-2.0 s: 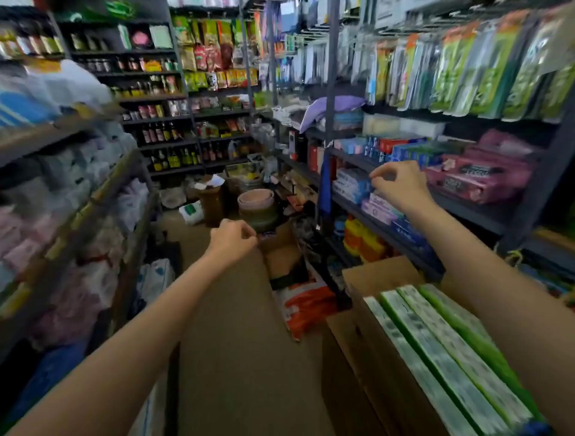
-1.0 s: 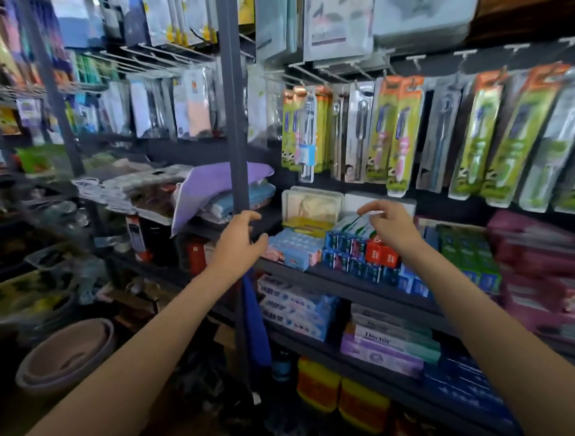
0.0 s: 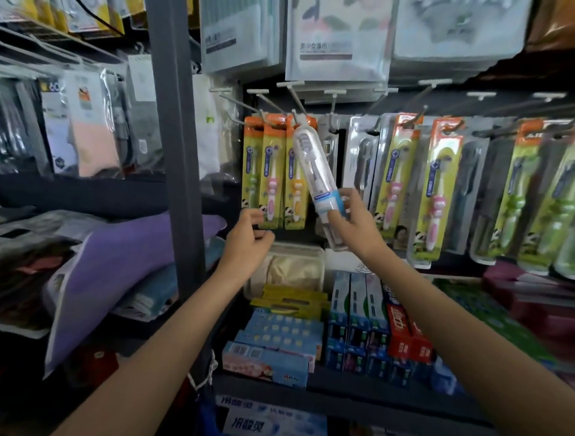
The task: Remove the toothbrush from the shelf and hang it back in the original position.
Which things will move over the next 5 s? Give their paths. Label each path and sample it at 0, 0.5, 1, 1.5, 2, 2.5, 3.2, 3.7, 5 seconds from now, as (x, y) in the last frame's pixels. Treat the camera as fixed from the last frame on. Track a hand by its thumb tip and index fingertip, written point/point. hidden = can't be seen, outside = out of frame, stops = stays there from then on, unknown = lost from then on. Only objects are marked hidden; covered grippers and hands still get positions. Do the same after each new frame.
clear toothbrush case with blue label: (319, 184) (342, 149) (384, 210) (396, 208) (413, 213) (403, 211) (422, 208) (416, 202) (418, 190)
white carded toothbrush pack: (362, 162) (362, 162) (362, 162) (362, 162) (358, 177) (337, 156) (358, 176) (354, 173) (362, 181)
beige carded toothbrush pack: (331, 177) (331, 177) (331, 177) (331, 177) (331, 177) (331, 177) (331, 177) (331, 177) (319, 186)
left hand: (270, 228)/(263, 210) (290, 215)/(285, 196) (333, 199)/(313, 184) (347, 195)/(328, 171) (369, 197)/(345, 185) (326, 180)/(312, 170) (368, 198)/(349, 189) (351, 206)/(337, 188) (332, 175)/(309, 169)
right hand: (328, 205)/(332, 188) (352, 189)/(366, 150) (378, 250)/(397, 216) (385, 249)/(406, 218) (403, 254)/(421, 222) (395, 248)/(412, 219) (415, 253)/(430, 217) (399, 245)/(420, 211) (391, 237)/(413, 202)

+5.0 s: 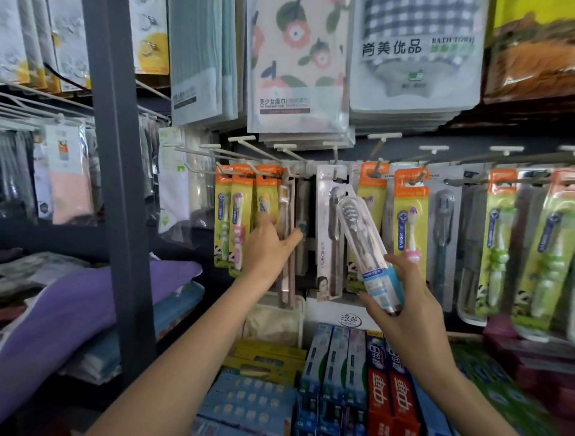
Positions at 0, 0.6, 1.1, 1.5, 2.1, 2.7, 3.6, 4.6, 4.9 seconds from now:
clear toothbrush case with blue label: (369, 252) (361, 228) (337, 233) (317, 235) (331, 240) stops
beige carded toothbrush pack: (286, 236) (277, 233) (268, 243) (276, 281) (388, 257) (369, 243) (368, 224) stops
yellow pack with pink children's toothbrush: (411, 229) (411, 229) (411, 229) (411, 229) (411, 229) (411, 229) (445, 235) (251, 230) (236, 217)
left hand: (299, 225)/(278, 218) (298, 235)/(264, 210) (293, 247)/(260, 236) (304, 303)/(266, 281) (350, 253)/(340, 236) (287, 271)/(285, 258) (346, 268)/(345, 244) (241, 217)/(226, 179) (244, 236)/(233, 219)
right hand: (357, 297)/(380, 257) (353, 271)/(368, 234) (323, 275)/(344, 245) (296, 275)/(305, 249) (389, 215)/(384, 200) (388, 227)/(385, 217) (457, 242)/(442, 213) (300, 228)/(301, 213) (387, 236)/(383, 223)

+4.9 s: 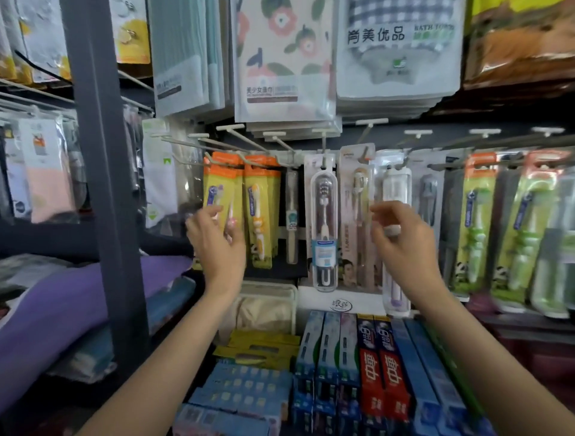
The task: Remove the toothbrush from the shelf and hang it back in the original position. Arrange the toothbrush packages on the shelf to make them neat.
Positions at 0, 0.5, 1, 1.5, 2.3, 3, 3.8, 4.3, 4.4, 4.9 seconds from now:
yellow pack with green children's toothbrush: (474, 225) (481, 221) (468, 235) (429, 256) (254, 246) (205, 219) (191, 213) hidden hidden hidden
yellow pack with green children's toothbrush: (526, 229) (526, 229) (526, 229) (543, 229) (330, 229) (296, 235) (212, 197) (205, 215) stops
left hand: (233, 226)/(221, 209) (394, 247)/(407, 224) (473, 241)/(469, 232) (423, 237)/(431, 238) (240, 230)/(239, 225) (192, 204)/(184, 185) (179, 253)/(170, 226) (177, 265)/(171, 235) (178, 267)/(172, 238) (272, 284)/(269, 261)
right hand: (374, 219)/(370, 207) (459, 238)/(495, 206) (463, 275)/(469, 228) (515, 235)/(555, 212) (339, 258)/(339, 217) (309, 257)/(304, 221) (210, 208)/(220, 177) (201, 229)/(208, 205) (217, 260)/(217, 230) (399, 286)/(397, 270)

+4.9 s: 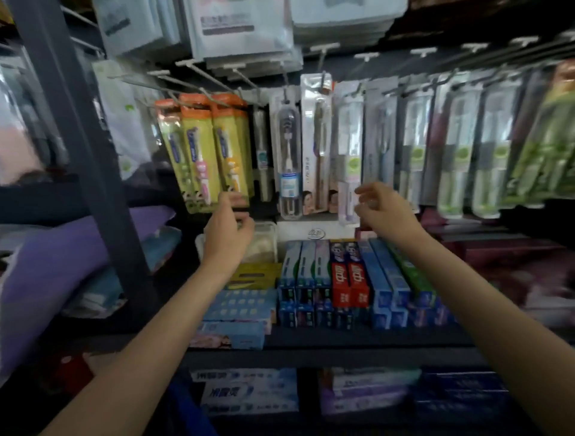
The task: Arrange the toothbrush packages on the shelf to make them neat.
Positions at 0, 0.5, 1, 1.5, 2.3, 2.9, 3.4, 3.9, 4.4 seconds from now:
yellow pack with green children's toothbrush: (539, 139) (539, 139) (538, 132) (528, 160) (413, 167) (179, 158) (188, 151) (166, 152) (166, 152)
yellow pack with green children's toothbrush: (563, 134) (563, 134) (563, 134) (557, 134) (447, 137) (249, 165) (257, 152) (192, 155) (179, 148)
left hand: (247, 212)/(243, 194) (463, 181)/(459, 158) (540, 152)/(528, 138) (499, 153)/(498, 138) (383, 170)/(389, 160) (158, 159)/(144, 136) (167, 154)/(158, 126) (160, 189)/(146, 171) (157, 192)/(142, 175)
right hand: (354, 202)/(353, 190) (543, 166)/(571, 154) (558, 166)/(556, 135) (541, 155)/(571, 123) (447, 182)/(459, 135) (262, 200)/(258, 150) (272, 185)/(265, 137) (207, 177)/(188, 128) (174, 165)/(191, 124)

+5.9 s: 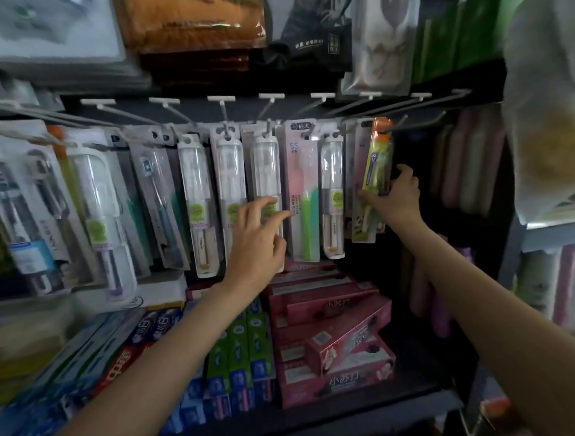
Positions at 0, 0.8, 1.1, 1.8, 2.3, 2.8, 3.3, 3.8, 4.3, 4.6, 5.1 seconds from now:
yellow pack with green children's toothbrush: (373, 180) (278, 209) (92, 226) outside outside outside outside outside stops
clear green-label case with purple toothbrush: (101, 225) (101, 225) (101, 225) (101, 225) (101, 225) (101, 225) (101, 225) (97, 222) (121, 198) (82, 219) (82, 219)
left hand: (274, 233)/(286, 213) (248, 226)/(252, 210) (70, 227)/(66, 212) outside outside outside outside (19, 235)/(14, 203) (66, 241)/(53, 212) (95, 238)/(88, 205) (143, 242)/(142, 208)
right hand: (360, 191)/(397, 167) (293, 238)/(295, 200) (133, 265)/(118, 215) outside outside outside (5, 229)/outside (102, 247)/(125, 212) (158, 225)/(169, 193) (181, 244)/(187, 212) (194, 241)/(209, 216)

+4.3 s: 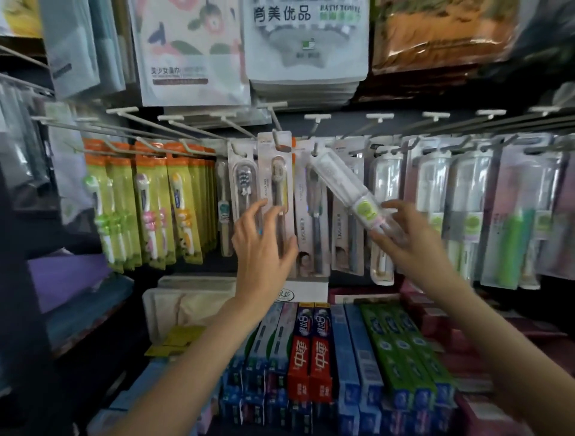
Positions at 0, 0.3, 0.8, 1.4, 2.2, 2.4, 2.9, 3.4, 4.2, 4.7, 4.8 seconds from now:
clear green-label case with purple toothbrush: (361, 202) (325, 218) stops
clear green-label case with green toothbrush: (467, 216) (467, 216) (467, 216) (460, 220) (516, 219) (507, 222) (463, 224) (497, 223) (335, 225) (313, 223) (328, 220)
clear green-label case with green toothbrush: (432, 202) (432, 202) (441, 214) (431, 222) (426, 220) (421, 219) (420, 217) (422, 216) (416, 213) stops
left hand: (292, 235)/(282, 209) (315, 235)/(316, 205) (349, 244)/(352, 212) (437, 236)/(415, 196) (423, 240)/(410, 198) (416, 241)/(407, 199) (412, 241)/(407, 202) (412, 240)/(405, 201) (255, 238)/(252, 215) (260, 236)/(229, 202) (258, 235)/(231, 203)
right hand: (368, 229)/(378, 201) (382, 250)/(388, 220) (392, 249)/(403, 226) (452, 238)/(473, 216) (526, 246)/(532, 220) (516, 250)/(525, 221) (460, 259)/(469, 237) (500, 259)/(497, 242) (354, 259)/(350, 212) (323, 260)/(324, 224) (335, 259)/(338, 223)

